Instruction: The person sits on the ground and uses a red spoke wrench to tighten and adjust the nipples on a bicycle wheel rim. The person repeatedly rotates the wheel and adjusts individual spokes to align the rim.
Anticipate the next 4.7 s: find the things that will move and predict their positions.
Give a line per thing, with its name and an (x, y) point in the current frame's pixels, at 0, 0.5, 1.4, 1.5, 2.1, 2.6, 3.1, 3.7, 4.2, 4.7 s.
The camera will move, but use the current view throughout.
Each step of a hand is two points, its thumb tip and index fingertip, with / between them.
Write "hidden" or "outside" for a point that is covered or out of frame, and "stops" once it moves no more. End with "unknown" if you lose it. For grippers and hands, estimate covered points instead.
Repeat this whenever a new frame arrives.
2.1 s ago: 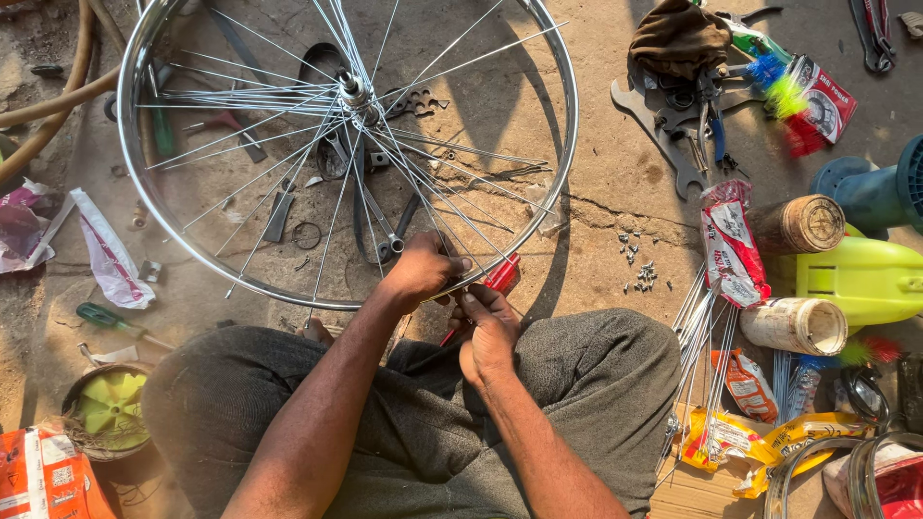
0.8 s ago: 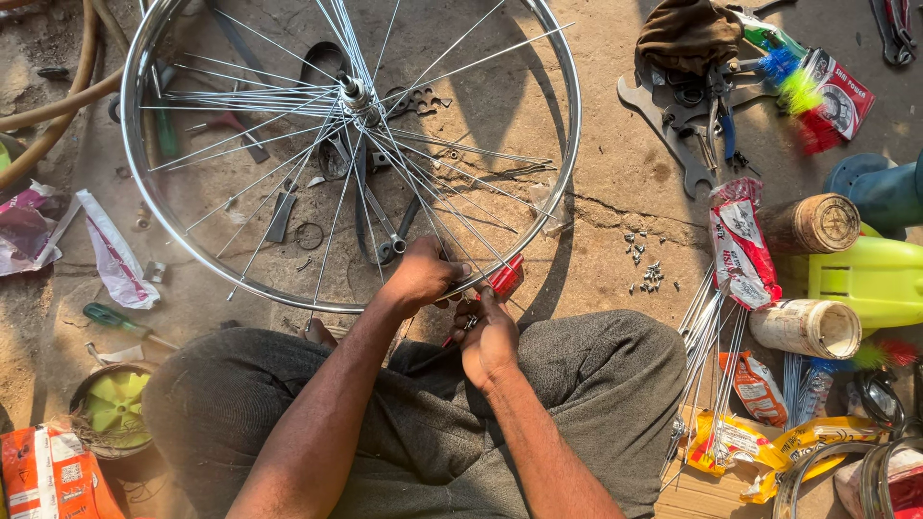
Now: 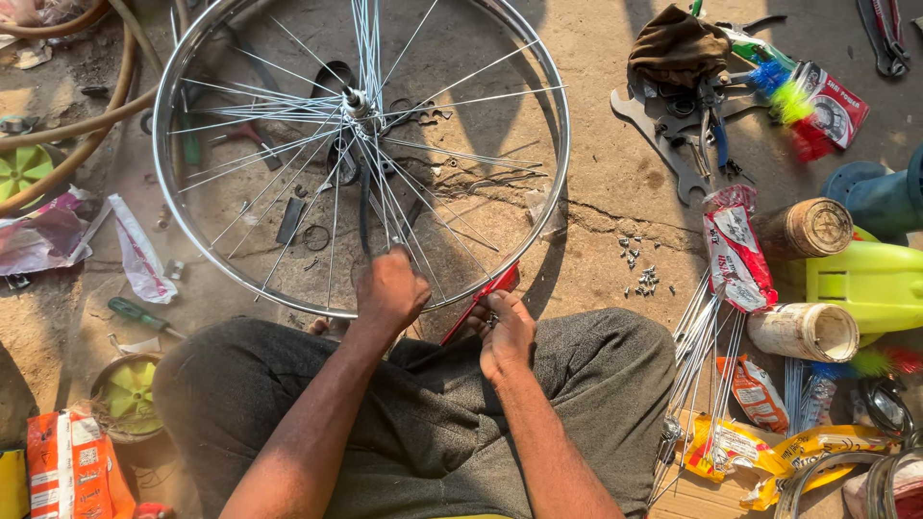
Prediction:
chrome spoked bicycle wheel: (361, 115) (364, 104) (360, 100) (362, 97) (367, 97) (366, 98) (365, 95) (363, 108) stops
left hand: (413, 275)/(405, 272) (460, 265)/(458, 270) (467, 266)/(460, 272) (466, 263)/(458, 269) (467, 260)/(456, 262) (473, 260)/(462, 265) (472, 256)/(461, 259) (464, 262)/(460, 266) stops
right hand: (492, 296)/(492, 293) (490, 290)/(488, 285) (484, 286)/(485, 283) (485, 288)/(484, 285) (471, 291)/(471, 284) (476, 288)/(475, 283) (473, 277)/(479, 270) (473, 288)/(476, 284) (481, 283)/(486, 281) (476, 286)/(495, 275)

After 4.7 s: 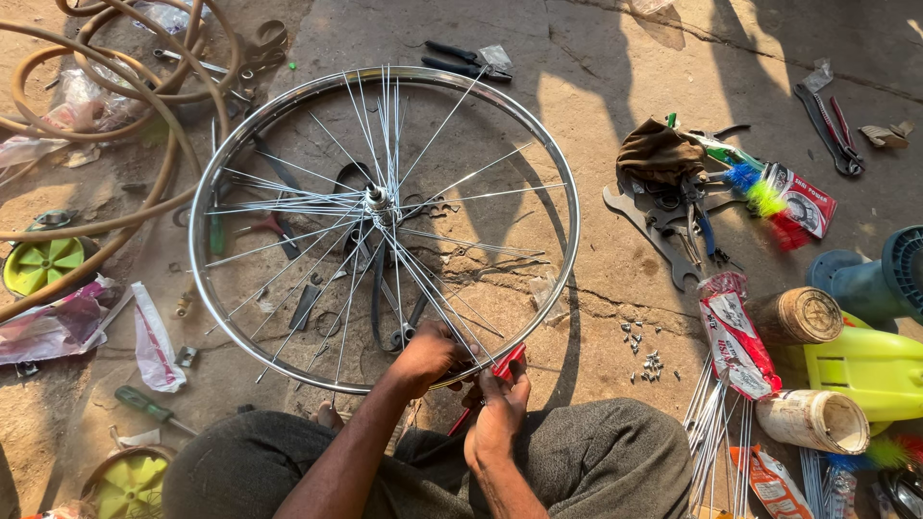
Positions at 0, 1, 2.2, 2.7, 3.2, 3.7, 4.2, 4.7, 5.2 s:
chrome spoked bicycle wheel: (381, 212) (371, 219) (387, 224) (385, 223) (367, 223) (377, 221) (359, 202) stops
left hand: (477, 346)/(468, 356) (432, 356)/(436, 357) (420, 296)/(414, 285) (422, 288)/(421, 287) (419, 301)/(417, 288) (465, 369)/(463, 372) (475, 338)/(466, 344) (474, 340)/(467, 334) (472, 334)/(465, 333)
right hand: (484, 371)/(502, 358) (512, 363)/(493, 373) (428, 214)/(417, 223) (437, 202)/(443, 211) (490, 392)/(490, 384) (505, 343)/(501, 363) (507, 365)/(502, 354) (492, 368)/(490, 358) (475, 365)/(481, 360)

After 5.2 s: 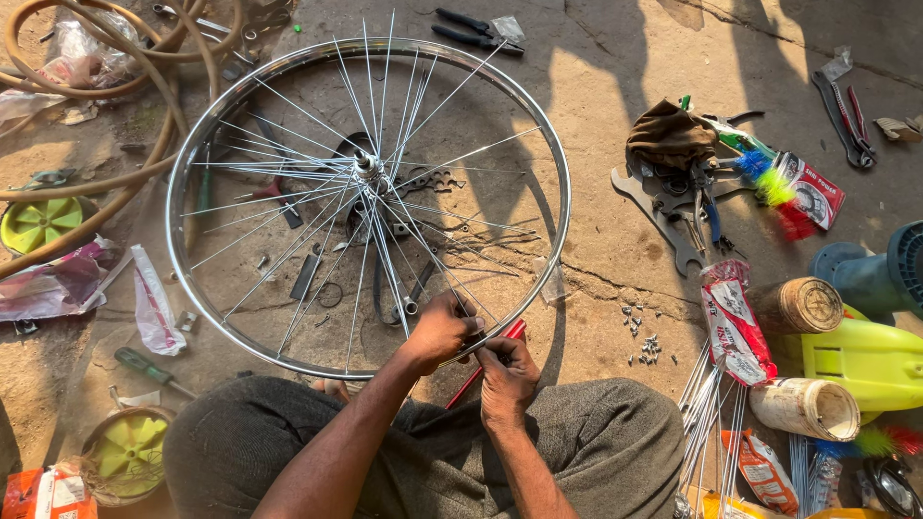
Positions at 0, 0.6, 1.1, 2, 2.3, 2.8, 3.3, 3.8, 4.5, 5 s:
left hand: (479, 318)/(472, 317) (478, 329)/(461, 326) (477, 332)/(466, 346) (481, 329)/(461, 344) (479, 329)/(465, 344) (478, 324)/(460, 344) (446, 321)/(435, 322) (487, 316)/(488, 334) (472, 314)/(467, 330) (471, 310)/(464, 317)
right hand: (480, 349)/(487, 344) (481, 347)/(490, 341) (478, 346)/(482, 346) (477, 348)/(483, 344) (477, 348)/(484, 346) (533, 336)/(530, 326) (520, 329)/(514, 329) (496, 345)/(497, 338) (473, 342)/(479, 340) (476, 342)/(484, 342)

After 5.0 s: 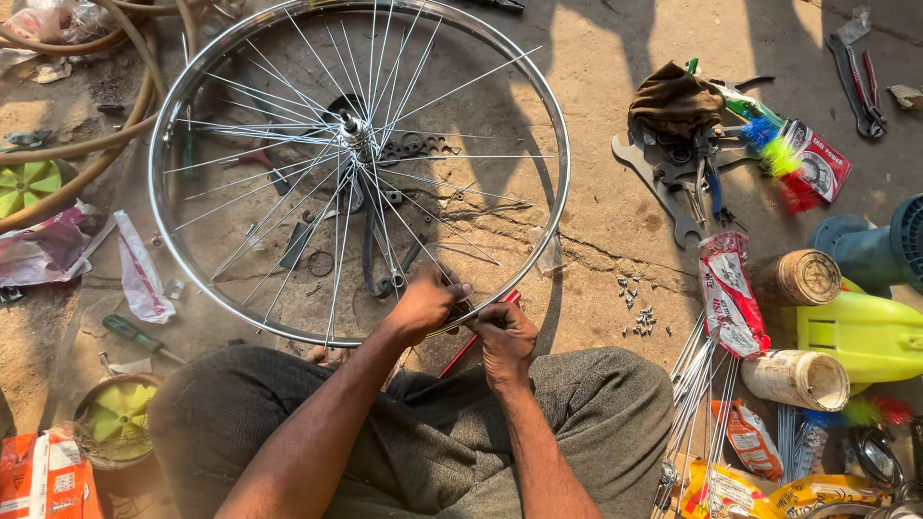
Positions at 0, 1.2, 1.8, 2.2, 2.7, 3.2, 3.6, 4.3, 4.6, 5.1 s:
left hand: (467, 284)/(459, 292) (466, 303)/(457, 309) (470, 285)/(464, 299) (466, 289)/(463, 295) (467, 287)/(467, 297) (463, 287)/(463, 298) (465, 298)/(464, 308) stops

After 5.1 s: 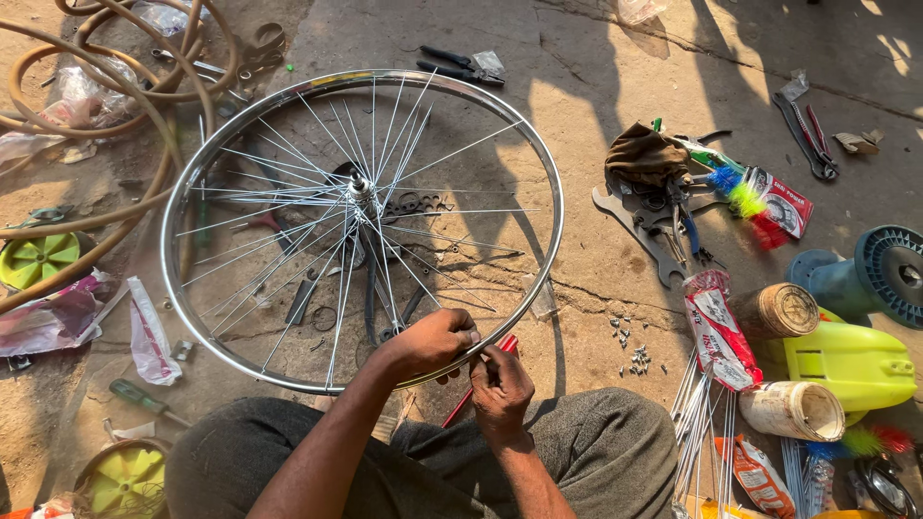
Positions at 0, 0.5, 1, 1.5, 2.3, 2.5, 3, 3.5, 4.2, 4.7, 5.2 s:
chrome spoked bicycle wheel: (363, 203) (358, 194) (357, 197) (356, 196) (347, 201) (339, 196) (346, 199) (355, 207) (385, 224) (431, 213) (414, 236)
left hand: (476, 330)/(470, 346) (476, 326)/(474, 340) (475, 322)/(464, 343) (473, 320)/(468, 341) (454, 337)/(440, 335) (449, 343)/(446, 346) (465, 342)/(458, 355) (465, 343)/(455, 358) (477, 400)/(476, 393) (434, 396)/(435, 379) (397, 405)/(407, 387)
right hand: (475, 359)/(482, 348) (472, 353)/(476, 348) (473, 351)/(479, 345) (473, 356)/(480, 347) (464, 351)/(463, 348) (459, 349)/(456, 348) (474, 349)/(461, 361) (465, 366)/(461, 379) (419, 218)/(433, 202) (473, 215)/(480, 227) (482, 338)/(496, 352)

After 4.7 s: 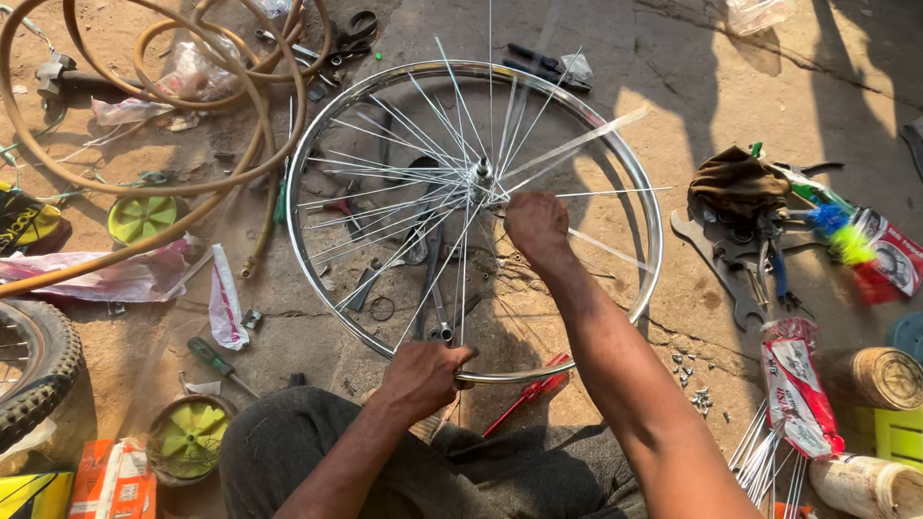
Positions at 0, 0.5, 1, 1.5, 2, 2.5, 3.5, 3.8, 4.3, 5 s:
chrome spoked bicycle wheel: (479, 195) (459, 217) (452, 220) (445, 210) (460, 198) (460, 190) stops
left hand: (463, 380)/(466, 363) (426, 384)/(438, 367) (499, 301)/(470, 293) (471, 268)/(483, 279) (520, 336)/(518, 346) (545, 351)/(540, 364) (556, 360)/(557, 366) (555, 339)/(549, 347) stops
right hand: (521, 200)/(527, 214) (518, 328)/(530, 344) (501, 348)/(502, 363) (576, 345)/(602, 338) (624, 305)/(627, 297) (632, 380)/(628, 365) (578, 389)/(579, 386) (571, 398)/(567, 387) (566, 394)/(572, 387) (553, 388)/(564, 387)

